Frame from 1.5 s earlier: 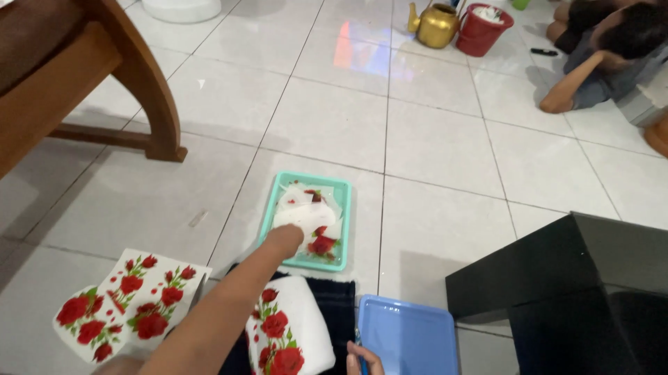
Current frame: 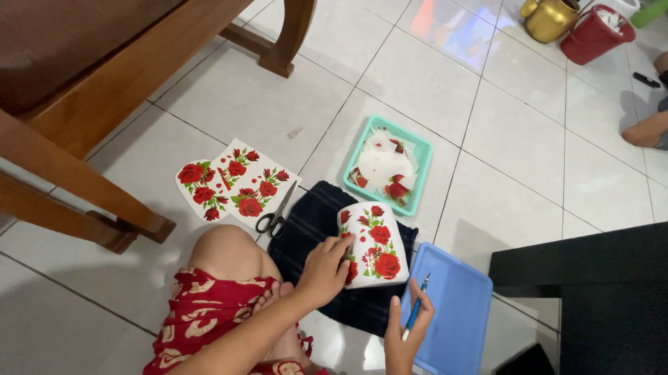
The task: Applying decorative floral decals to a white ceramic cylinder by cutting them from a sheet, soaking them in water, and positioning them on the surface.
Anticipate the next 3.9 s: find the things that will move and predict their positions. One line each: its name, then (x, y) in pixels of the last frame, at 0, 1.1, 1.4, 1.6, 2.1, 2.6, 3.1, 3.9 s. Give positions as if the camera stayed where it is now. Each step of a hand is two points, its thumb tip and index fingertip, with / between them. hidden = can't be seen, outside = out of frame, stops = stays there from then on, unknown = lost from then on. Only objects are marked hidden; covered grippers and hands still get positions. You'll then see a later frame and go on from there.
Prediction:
blue craft knife: (415, 308) (410, 269) (389, 262) (382, 266) (375, 263) (371, 267) (374, 280) (417, 337)
left hand: (345, 264)/(351, 236) (357, 241)/(351, 206) (356, 243)/(353, 207) (358, 241)/(352, 207) (358, 242)/(350, 206) (358, 241)/(351, 206) (362, 242)/(352, 205) (359, 213)/(354, 212)
right hand: (397, 302)/(414, 289) (395, 257)/(396, 252) (377, 255)/(383, 254) (370, 258)/(376, 257) (365, 256)/(369, 252) (362, 258)/(365, 255) (365, 270)/(369, 268) (408, 323)/(413, 325)

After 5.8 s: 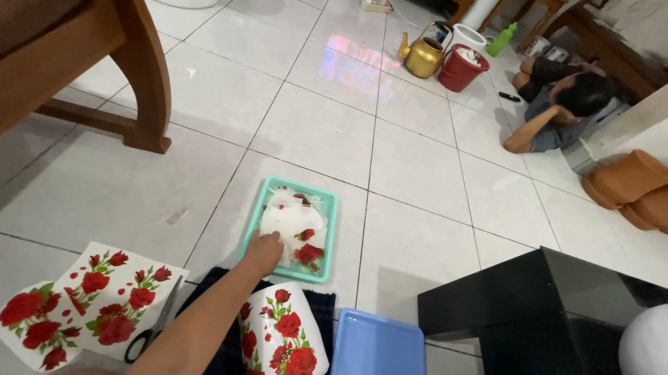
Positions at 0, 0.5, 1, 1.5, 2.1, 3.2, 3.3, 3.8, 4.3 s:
left hand: (279, 254)/(278, 251) (279, 240)/(276, 237) outside/(268, 335) (277, 362)/(267, 342) (283, 355)/(262, 335) (285, 359)/(261, 333) (285, 359)/(261, 334) (285, 359)/(261, 333) (285, 368)/(264, 340)

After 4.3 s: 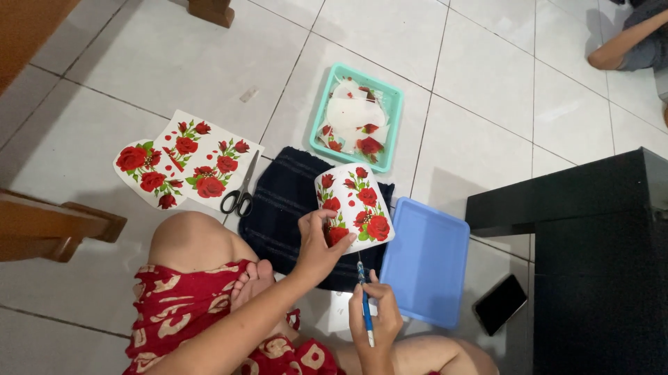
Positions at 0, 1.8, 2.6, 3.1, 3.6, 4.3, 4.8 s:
white ceramic cylinder with rose decals: (354, 207) (347, 215) (347, 215) (347, 215) (349, 225) (355, 242) (360, 240)
blue craft knife: (365, 302) (373, 295) (392, 299) (401, 305) (405, 308) (406, 303) (404, 294)
left hand: (352, 240)/(334, 215) (331, 247)/(327, 244) (332, 156)/(336, 157) (356, 149)/(346, 164) (344, 186)/(352, 186) (359, 226)/(368, 219) (361, 213)/(379, 207)
right hand: (358, 291)/(364, 292) (369, 295)/(376, 302) (388, 294)/(392, 299) (395, 293)/(399, 297) (401, 295)/(407, 287) (398, 291)/(404, 280) (390, 287)/(404, 272)

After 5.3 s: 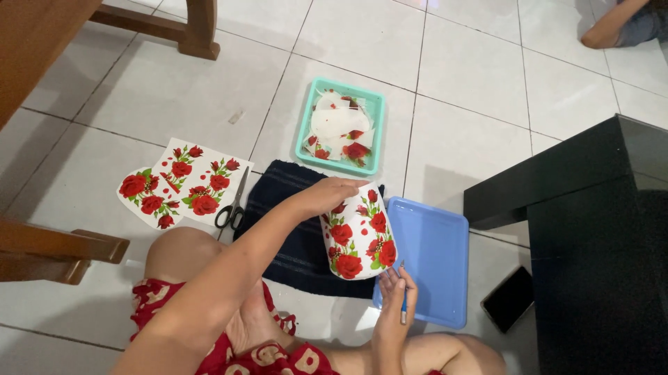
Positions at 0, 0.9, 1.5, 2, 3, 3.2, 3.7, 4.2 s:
white ceramic cylinder with rose decals: (358, 231) (352, 234) (346, 242) (342, 242) (334, 217) stops
blue craft knife: (403, 295) (403, 294) (383, 279) (382, 280) (361, 231) stops
left hand: (350, 192)/(364, 185) (338, 197)/(361, 194) (352, 218)/(344, 212) (349, 216)/(336, 216) (312, 167)/(315, 162) (257, 211)/(256, 193) (183, 246)/(181, 232) (196, 242)/(192, 243)
right hand: (402, 284)/(398, 268) (388, 282)/(397, 270) (347, 277)/(380, 258) (353, 275)/(378, 258) (501, 287)/(530, 306) (496, 287)/(523, 306) (483, 289)/(510, 303) (526, 292)/(521, 296)

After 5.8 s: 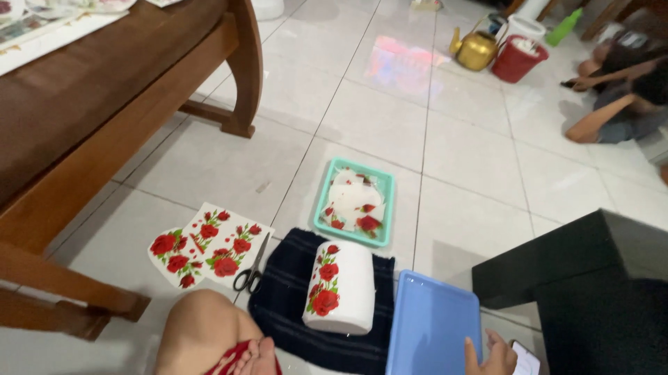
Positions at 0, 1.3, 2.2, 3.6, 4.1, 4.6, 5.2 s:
blue craft knife: hidden hidden (302, 286) (278, 281) (273, 299) (256, 293) (262, 274)
rounded cut-out rose decal: (174, 257) (174, 257) (174, 257) (346, 284) (434, 333) (428, 323) (422, 328)
right hand: (469, 346)/(489, 338) (381, 309)/(384, 308) (293, 274)/(302, 273) (353, 339)/(362, 307) (434, 342)/(456, 330) (411, 320)/(425, 304) (408, 320)/(423, 306)

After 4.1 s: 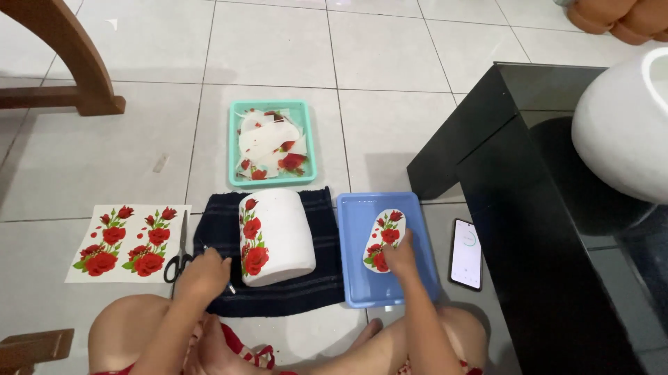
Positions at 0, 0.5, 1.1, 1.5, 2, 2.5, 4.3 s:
blue craft knife: (219, 271) (199, 273) (198, 251) (204, 242) (200, 251) stops
rounded cut-out rose decal: (384, 241) (375, 234) (371, 240) (366, 245) (361, 246) stops
left hand: (231, 260)/(216, 263) (205, 268)/(190, 273) (202, 255)/(192, 258) (203, 251)/(193, 243) (261, 328)/(259, 297) (299, 335)/(300, 324) (221, 316)/(211, 327)
right hand: (385, 248)/(402, 230) (359, 238)/(368, 218) (355, 240)/(366, 221) (353, 243)/(364, 224) (354, 238)/(363, 222) (346, 254)/(359, 227) (356, 242)/(370, 223)

